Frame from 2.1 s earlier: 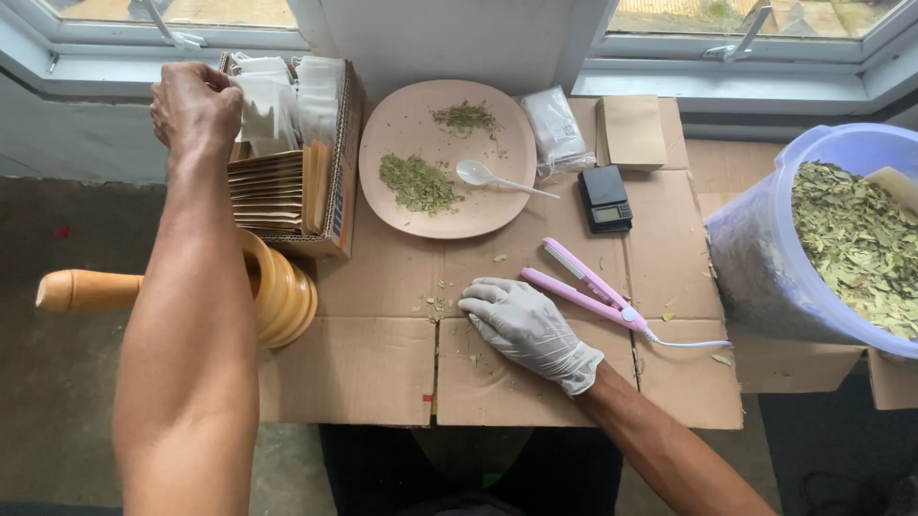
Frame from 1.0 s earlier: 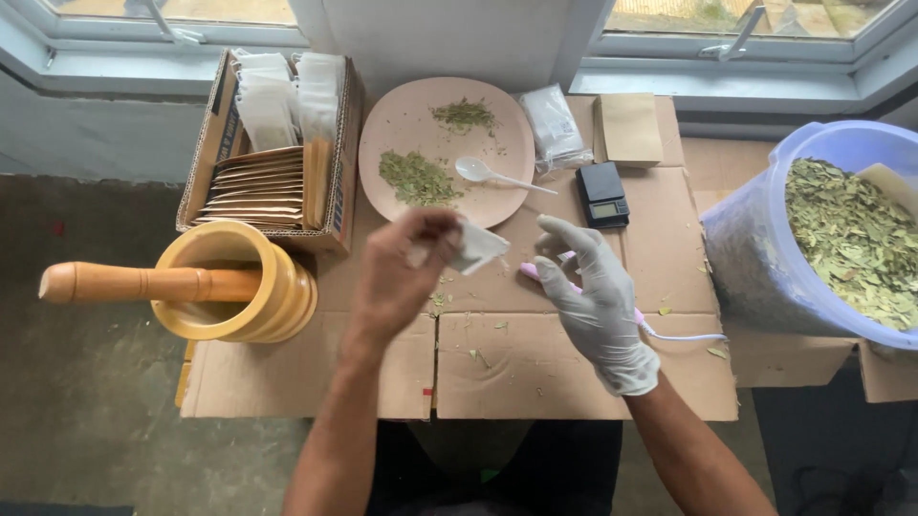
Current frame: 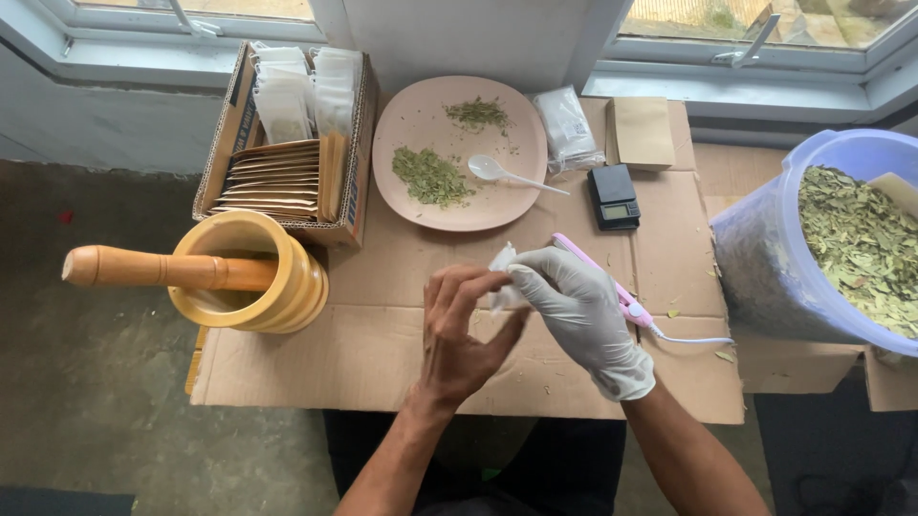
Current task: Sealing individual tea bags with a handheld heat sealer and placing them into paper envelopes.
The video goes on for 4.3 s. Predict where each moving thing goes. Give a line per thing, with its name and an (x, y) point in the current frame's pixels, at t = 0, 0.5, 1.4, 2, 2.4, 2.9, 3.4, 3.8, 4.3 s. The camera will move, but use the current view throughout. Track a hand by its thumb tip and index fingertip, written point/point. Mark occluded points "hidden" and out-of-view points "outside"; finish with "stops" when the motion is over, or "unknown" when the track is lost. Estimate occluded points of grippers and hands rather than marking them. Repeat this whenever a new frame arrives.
white tea bag: (505, 277) (513, 308) (472, 266) (486, 278) (493, 287) (494, 299) stops
pink handheld heat sealer: (602, 282) (602, 282) (602, 282) (587, 270) (542, 285) stops
left hand: (526, 307)/(511, 275) (511, 322)/(513, 301) (473, 272)/(472, 265) (487, 290)/(484, 275) (499, 306)/(503, 285) stops
right hand: (509, 268)/(501, 263) (515, 295)/(509, 289) (572, 283)/(595, 246) (574, 296)/(587, 254) (541, 317)/(547, 276) (536, 311)/(541, 281) (536, 313)/(539, 287) (537, 306)/(541, 286) (537, 301)/(540, 284)

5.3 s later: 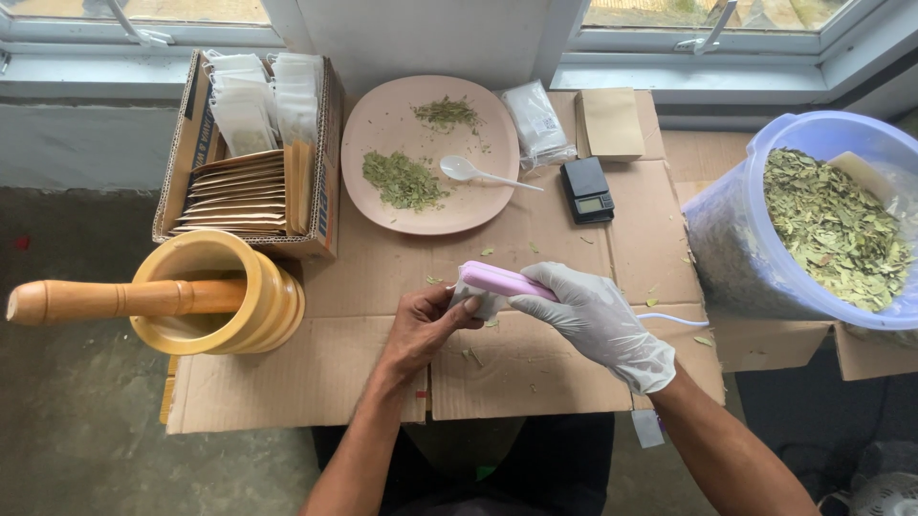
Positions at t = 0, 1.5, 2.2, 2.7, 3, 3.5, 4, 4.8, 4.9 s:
white tea bag: (476, 301) (476, 300) (477, 300) (477, 301) (477, 299) (467, 281) (458, 277) stops
pink handheld heat sealer: (514, 282) (512, 283) (512, 283) (514, 284) (518, 284) (576, 246) (553, 269) (570, 272) (570, 272)
left hand: (478, 302)/(483, 288) (478, 302)/(482, 289) (477, 301)/(482, 290) (479, 300)/(483, 291) (478, 300)/(483, 290) (464, 292)/(468, 279) (456, 286)/(461, 274) stops
right hand: (515, 301)/(518, 282) (513, 300)/(517, 284) (514, 300)/(518, 284) (513, 302)/(517, 284) (516, 309)/(519, 275) (560, 268)/(576, 230) (539, 297)/(554, 256) (602, 214)/(596, 212) (610, 175)/(605, 174)

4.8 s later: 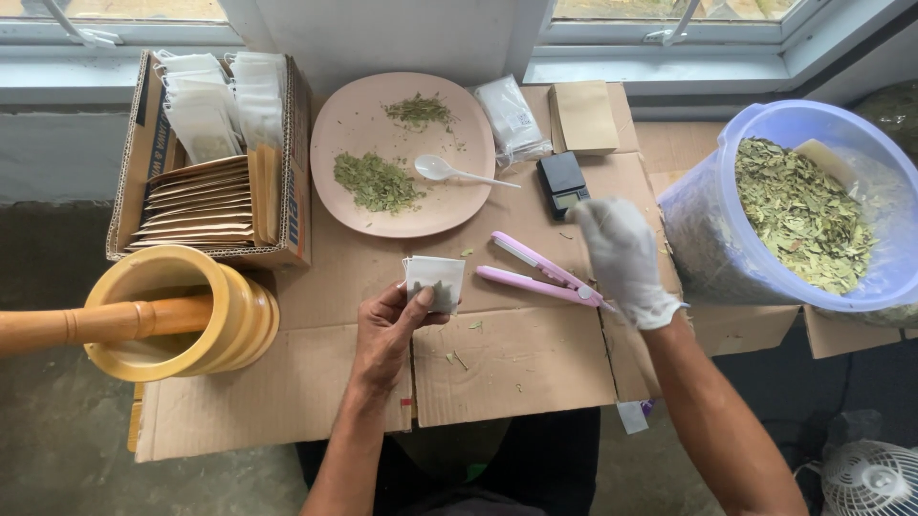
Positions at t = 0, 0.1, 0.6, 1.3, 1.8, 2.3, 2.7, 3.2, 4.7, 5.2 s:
white tea bag: (435, 284) (436, 282) (436, 285) (473, 307) (478, 275) (480, 278) (532, 225) (502, 245) (501, 236) hidden
brown paper envelope: (585, 115) (585, 115) (586, 113) (565, 121) (465, 301) (466, 297) (456, 286) (468, 269) (487, 256) (488, 259)
left hand: (432, 290)/(436, 281) (433, 290)/(438, 281) (433, 291)/(437, 283) (464, 319)/(470, 317) (474, 289)/(477, 285) (476, 290)/(477, 284) (439, 289)/(454, 271) (451, 269)/(445, 235) (492, 275)/(497, 224) (490, 283)/(504, 248)
right hand: (579, 210)/(573, 208) (585, 171)/(581, 169) (588, 152)/(588, 135) (593, 110)/(590, 103) (476, 261)/(471, 246) (474, 292)/(478, 269) (544, 200)/(543, 174) (501, 255)/(489, 201) (490, 262)/(494, 258) (476, 264)/(480, 269)

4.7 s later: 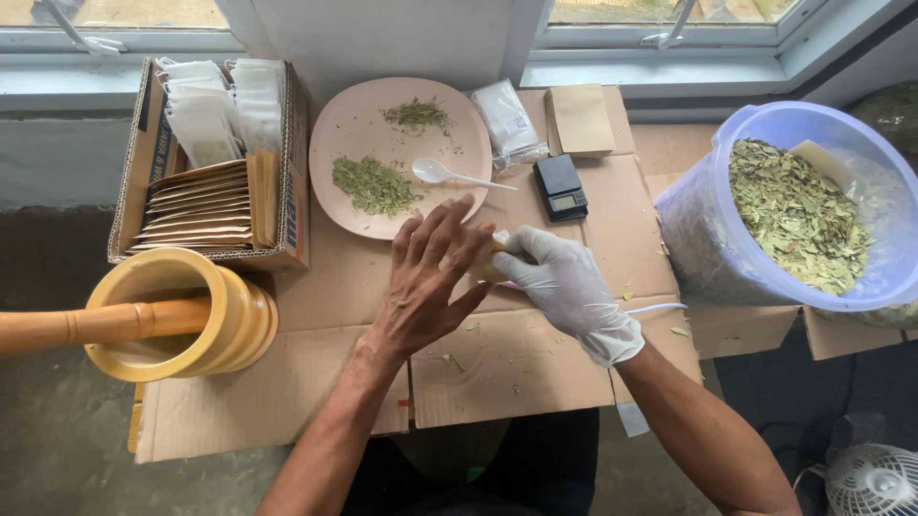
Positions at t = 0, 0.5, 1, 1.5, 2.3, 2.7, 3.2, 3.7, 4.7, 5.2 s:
brown paper envelope: (485, 258) (485, 261) (495, 279) (494, 281) (492, 293) (496, 291) (496, 289) (491, 286) (490, 293) (488, 296)
left hand: (491, 277)/(496, 226) (490, 285)/(503, 250) (493, 303)/(501, 260) (496, 308)/(497, 243) (501, 319)/(510, 267) (487, 312)/(512, 240) (482, 324)/(505, 235) (488, 313)/(485, 252) (489, 322)/(476, 267) (507, 336)/(484, 265)
right hand: (489, 264)/(494, 261) (475, 266)/(479, 272) (489, 263)/(483, 274) (503, 265)/(498, 266) (499, 293)/(501, 286) (505, 288)/(508, 278) (516, 291)/(507, 284) (529, 275)/(486, 252) (520, 296)/(484, 259) (521, 294)/(482, 254)

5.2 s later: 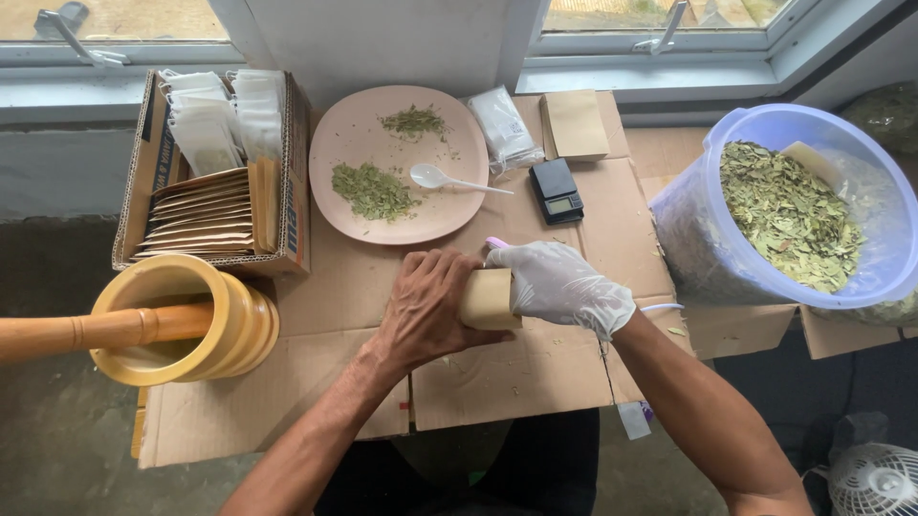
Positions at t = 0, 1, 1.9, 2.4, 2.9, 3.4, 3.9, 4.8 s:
white tea bag: hidden (509, 262) (487, 246) (470, 250) (468, 257) (466, 253) (472, 255) hidden
brown paper envelope: (486, 298) (475, 286) (458, 271) (453, 271) (449, 272) stops
left hand: (505, 337)/(481, 267) (499, 319)/(461, 265) (491, 295)/(436, 248) (486, 292)/(430, 251) (481, 285)/(424, 259) (472, 289)/(429, 263) (472, 293)/(434, 261) (464, 286)/(434, 263)
right hand: (518, 296)/(479, 258) (517, 260)/(517, 245) (473, 249)/(484, 229) (476, 264)/(472, 246) (480, 265)/(469, 252) (470, 267)/(458, 249) (480, 261)/(477, 258) (451, 304)/(455, 282)

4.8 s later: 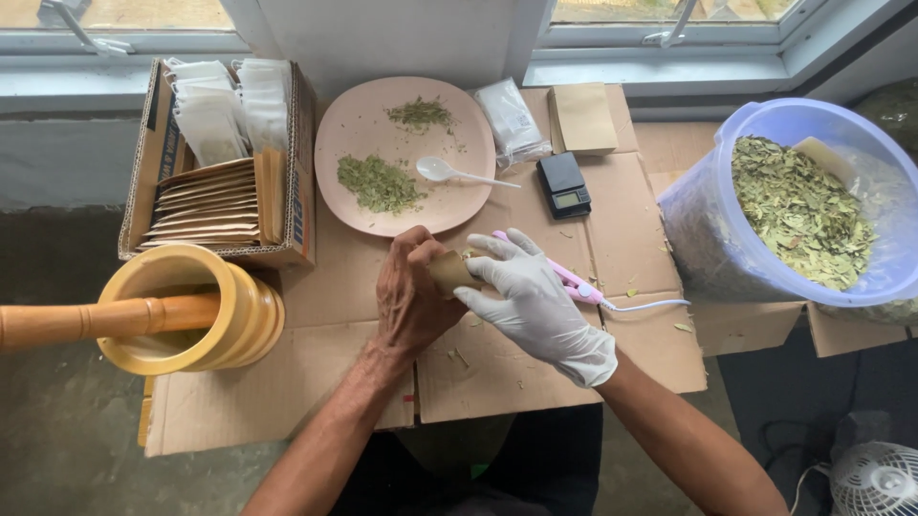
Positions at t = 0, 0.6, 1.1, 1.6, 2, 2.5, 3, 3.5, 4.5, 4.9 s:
brown paper envelope: (452, 271) (455, 268) (465, 255) (458, 263) (458, 261) (459, 259) (465, 263) (468, 261) (454, 253) (448, 248)
left hand: (469, 279)/(440, 255) (475, 284)/(443, 249) (421, 238)/(438, 220) (419, 241)/(422, 203) (433, 249)/(439, 216) (413, 246)/(436, 245) (454, 266)/(448, 245) (429, 251)/(430, 238) (434, 254)/(435, 237) (425, 249)/(425, 230)
right hand: (457, 297)/(461, 274) (457, 284)/(462, 258) (480, 264)/(470, 241) (473, 284)/(461, 251) (480, 285)/(470, 248) (465, 272)/(455, 242) (474, 284)/(462, 260) (494, 280)/(478, 249) (509, 262)/(510, 237) (505, 245)/(510, 222)

